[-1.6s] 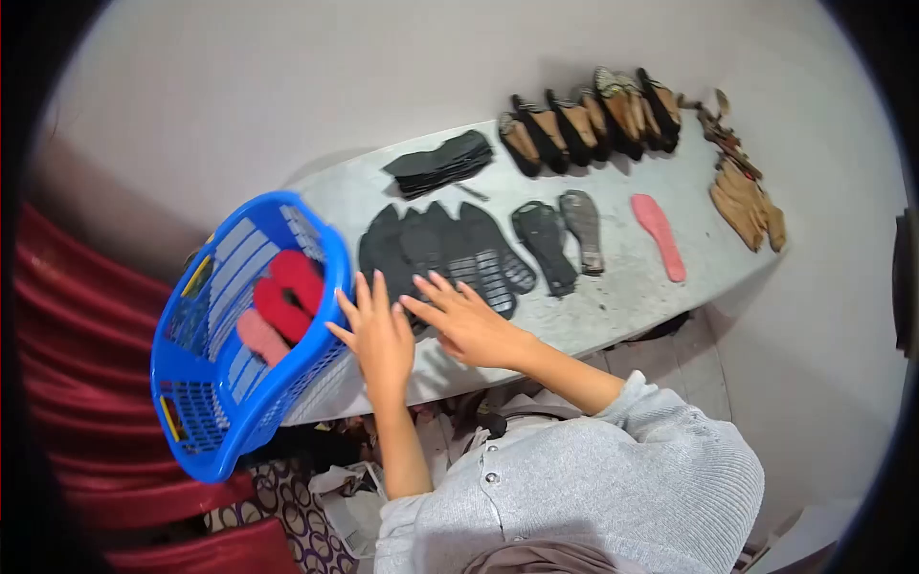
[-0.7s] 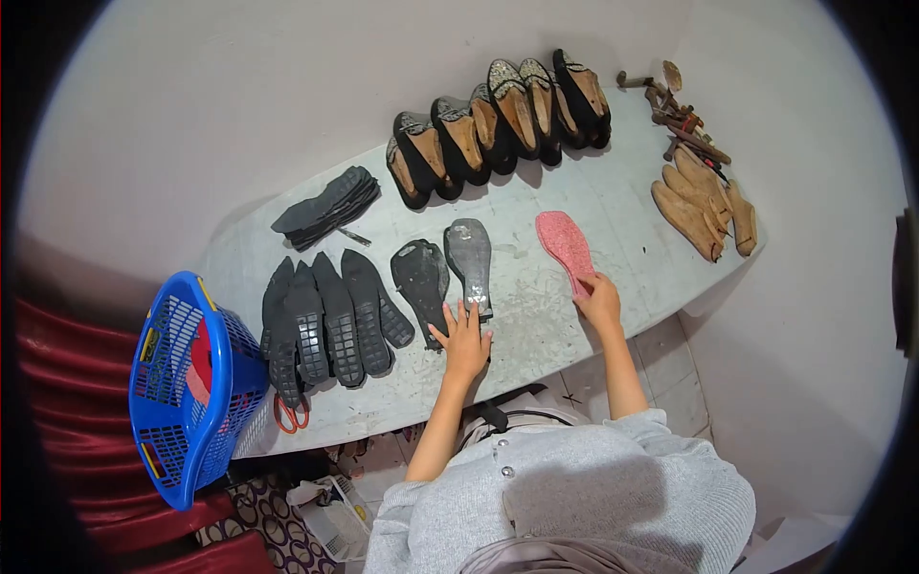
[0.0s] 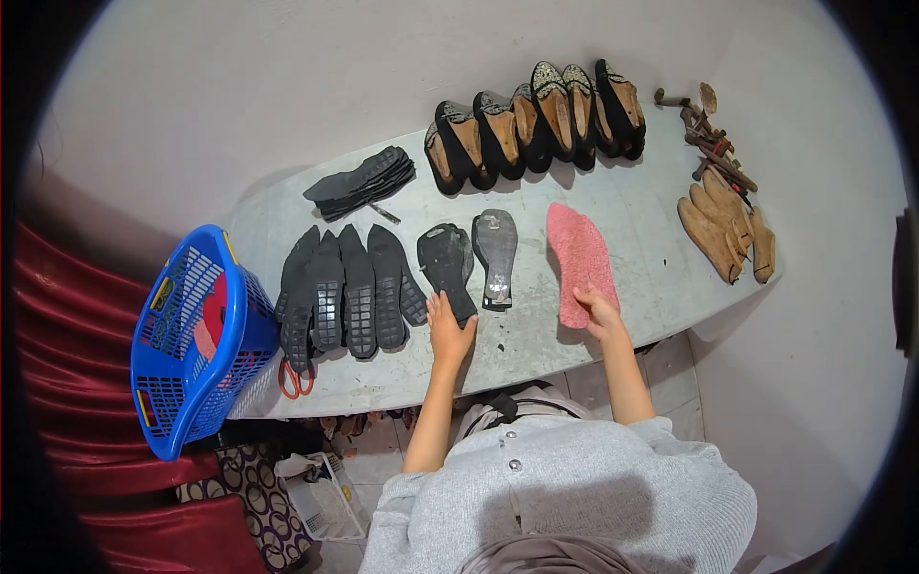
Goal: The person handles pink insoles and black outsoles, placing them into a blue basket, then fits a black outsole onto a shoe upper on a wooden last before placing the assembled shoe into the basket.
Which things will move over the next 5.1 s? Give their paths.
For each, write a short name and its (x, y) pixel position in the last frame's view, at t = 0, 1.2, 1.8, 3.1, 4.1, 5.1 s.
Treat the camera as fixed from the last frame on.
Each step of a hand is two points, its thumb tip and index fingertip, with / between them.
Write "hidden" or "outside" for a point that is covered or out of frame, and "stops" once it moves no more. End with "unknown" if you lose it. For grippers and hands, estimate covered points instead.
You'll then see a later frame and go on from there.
pink speckled insole: (580, 264) (529, 274) (489, 250) (393, 309) (378, 318) (363, 322)
grey-black outsole: (495, 255) (495, 255) hidden (415, 325) hidden hidden
left hand: (474, 319)/(439, 292) (448, 341)/(431, 319) (487, 321)/(479, 286) (369, 295)/(413, 260) (353, 295)/(382, 258) (364, 301)/(367, 258)
right hand: (573, 287)/(569, 275) (537, 294)/(533, 288) (502, 266)/(506, 258) (447, 366)/(460, 304) unknown

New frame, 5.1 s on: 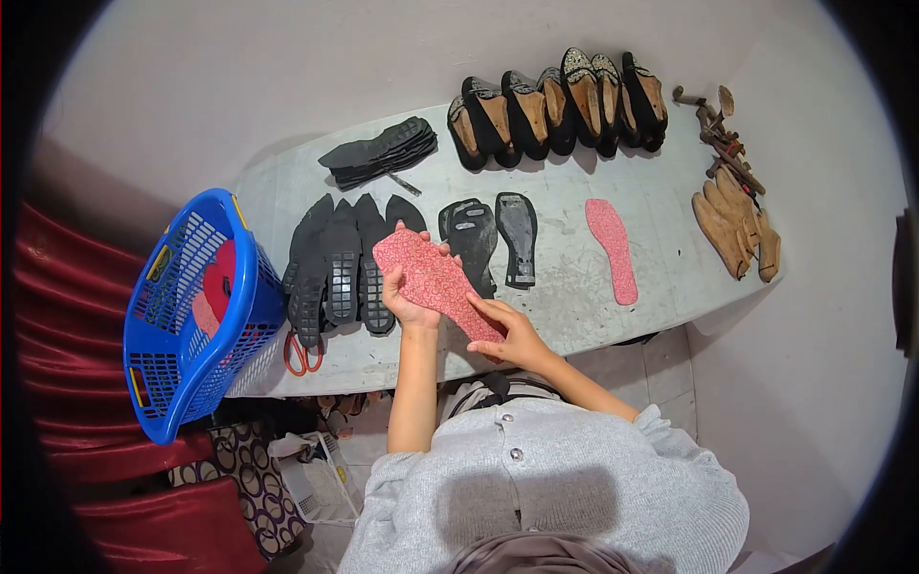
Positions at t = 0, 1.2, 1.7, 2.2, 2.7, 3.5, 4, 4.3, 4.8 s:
pink speckled insole: (437, 284) (448, 287) (462, 289) (476, 295) (488, 291) (491, 294) (501, 284) stops
left hand: (399, 270)/(401, 224) (422, 276)/(410, 240) (445, 279)/(439, 260) (468, 295)/(463, 286) (482, 285)/(475, 288) (483, 298)/(479, 289) (496, 288)/(490, 270) (497, 278)/(490, 268) (502, 285)/(493, 282)
right hand: (471, 350)/(468, 295) (486, 330)/(478, 312) (480, 305)/(476, 288) (497, 296)/(494, 286) (493, 295)/(497, 284) (492, 297)/(498, 290) (509, 291)/(508, 275) (514, 282)/(512, 271) (518, 295)/(513, 281)

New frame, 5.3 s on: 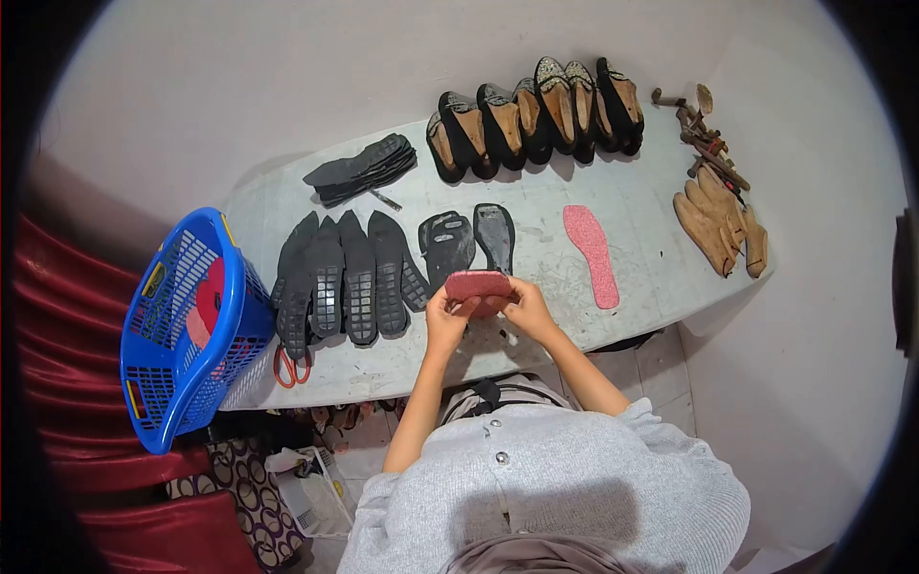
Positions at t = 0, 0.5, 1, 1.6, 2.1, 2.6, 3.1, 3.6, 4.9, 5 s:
pink speckled insole: (480, 290) (470, 278) (448, 264) (209, 341) (186, 324) (213, 331) (203, 339) (202, 336) (197, 329) (197, 329)
left hand: (478, 294)/(472, 280) (475, 306)/(475, 296) (451, 312)/(438, 317) (229, 392)/(225, 376) (161, 380)/(160, 378) (157, 383)/(159, 381) (157, 384)/(159, 382) (157, 385)/(159, 384) (479, 313)/(464, 283) (479, 314)/(463, 284)
right hand: (490, 299)/(487, 287) (486, 297)/(483, 284) (459, 302)/(461, 295) (208, 354)/(200, 327) (179, 318)/(178, 310) (210, 323)/(214, 322) (196, 332)/(195, 315) (204, 357)/(201, 353) (592, 288)/(599, 264) (594, 284)/(602, 260)

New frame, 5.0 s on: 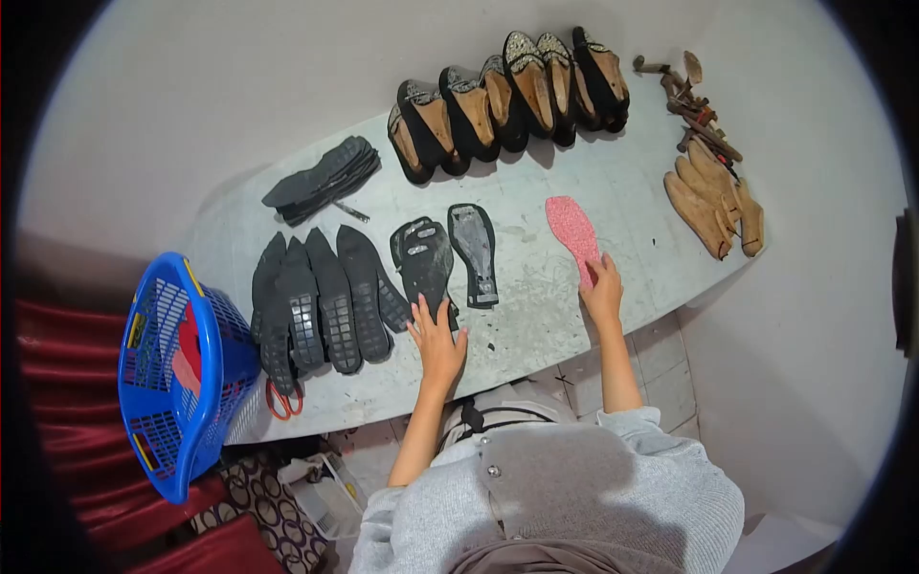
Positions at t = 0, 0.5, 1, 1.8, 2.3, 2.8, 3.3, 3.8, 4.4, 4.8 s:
pink speckled insole: (576, 240) (523, 256) (372, 347) (320, 405) (304, 406) (338, 368) (344, 376) (348, 377) (356, 310) (344, 316)
black pointed outsole with grid tread: (333, 301) (333, 301) (333, 301) (333, 301) (339, 307) (361, 336) (367, 344) (356, 389) (270, 318) (273, 328)
black pointed outsole with grid tread: hidden hidden hidden hidden hidden hidden (296, 298) (296, 298) (296, 298) (308, 351)
left hand: (463, 331)/(444, 301) (463, 328)/(443, 307) (362, 355)/(368, 334) (317, 408)/(316, 395) (294, 411)/(296, 396) (327, 374)/(331, 353) (309, 378)/(314, 343) (309, 361)/(315, 338) (324, 345)/(283, 333) (341, 363)/(340, 345)
right hand: (584, 283)/(592, 257) (535, 273)/(534, 260) (414, 339)/(417, 347) (346, 343)/(356, 313) (347, 334)/(347, 306) (375, 386)/(369, 352) (378, 391)/(365, 352) (374, 418)/(368, 359) (362, 342)/(375, 294) (351, 322)/(344, 310)

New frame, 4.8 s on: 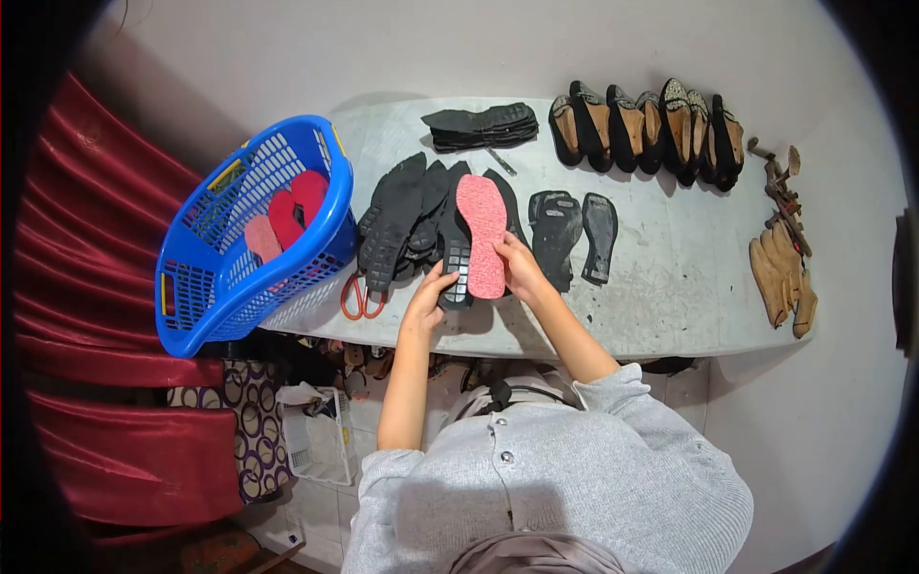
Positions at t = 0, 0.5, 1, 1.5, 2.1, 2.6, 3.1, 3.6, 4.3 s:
pink speckled insole: (484, 234) (465, 260) (454, 266) (451, 269) (481, 300) (481, 327) (468, 337) (440, 357) (432, 362)
black pointed outsole with grid tread: (455, 240) (443, 263) (439, 275) (435, 275) (443, 302) (453, 330) (440, 352) hidden hidden
left hand: (462, 274)/(464, 260) (440, 291)/(466, 286) (441, 292)/(465, 286) (465, 310)/(455, 284) (472, 359)/(473, 322) (462, 382)/(461, 343) (459, 372)/(457, 347) (437, 332)/(432, 321) (427, 334)/(425, 326)
right hand: (493, 239)/(487, 228) (472, 275)/(476, 259) (465, 282)/(467, 263) (460, 282)/(480, 260) (493, 269)/(484, 256) (498, 287)/(496, 273) (478, 293)/(478, 282) (439, 321)/(438, 306) (434, 330)/(434, 314)

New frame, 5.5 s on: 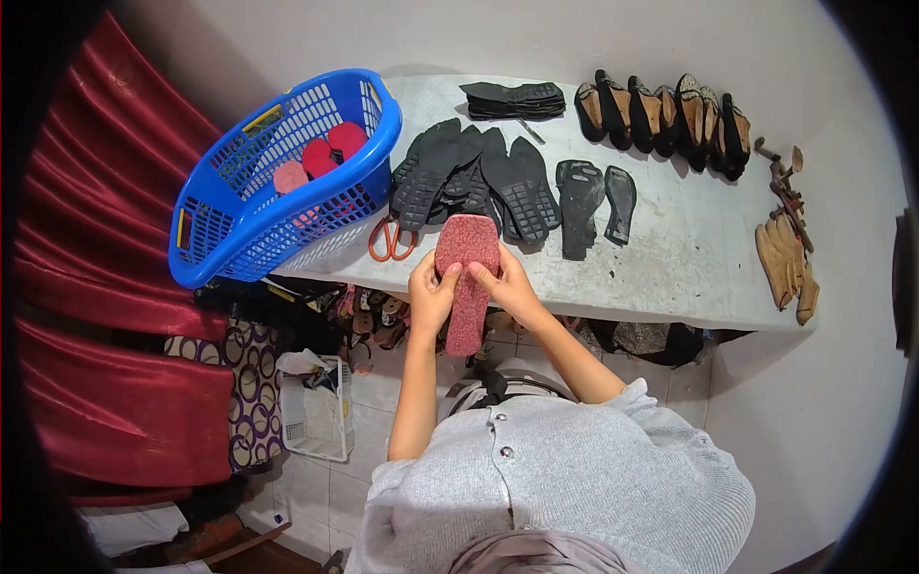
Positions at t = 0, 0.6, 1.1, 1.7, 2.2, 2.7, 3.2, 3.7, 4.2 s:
pink speckled insole: (467, 280) (478, 271) (475, 277) (482, 246) (422, 201) (272, 142) (277, 167) (297, 187) (297, 188)
black pointed outsole with grid tread: hidden (455, 286) (453, 287) (461, 256) (348, 199) (257, 157) (271, 181) (292, 202) (292, 201)
left hand: (458, 259)/(457, 245) (483, 287)/(467, 257) (478, 298)/(460, 263) (480, 256)/(464, 232) (420, 260)/(401, 219) (277, 191)/(267, 158) (280, 187)/(284, 182) (290, 213)/(296, 209) (286, 212)/(288, 194)
right hand: (469, 265)/(470, 242) (481, 270)/(480, 248) (486, 282)/(481, 252) (487, 262)/(484, 248) (421, 222)/(421, 206) (275, 147)/(280, 145) (281, 166)/(290, 157) (303, 180)/(311, 179) (299, 182)/(304, 179)

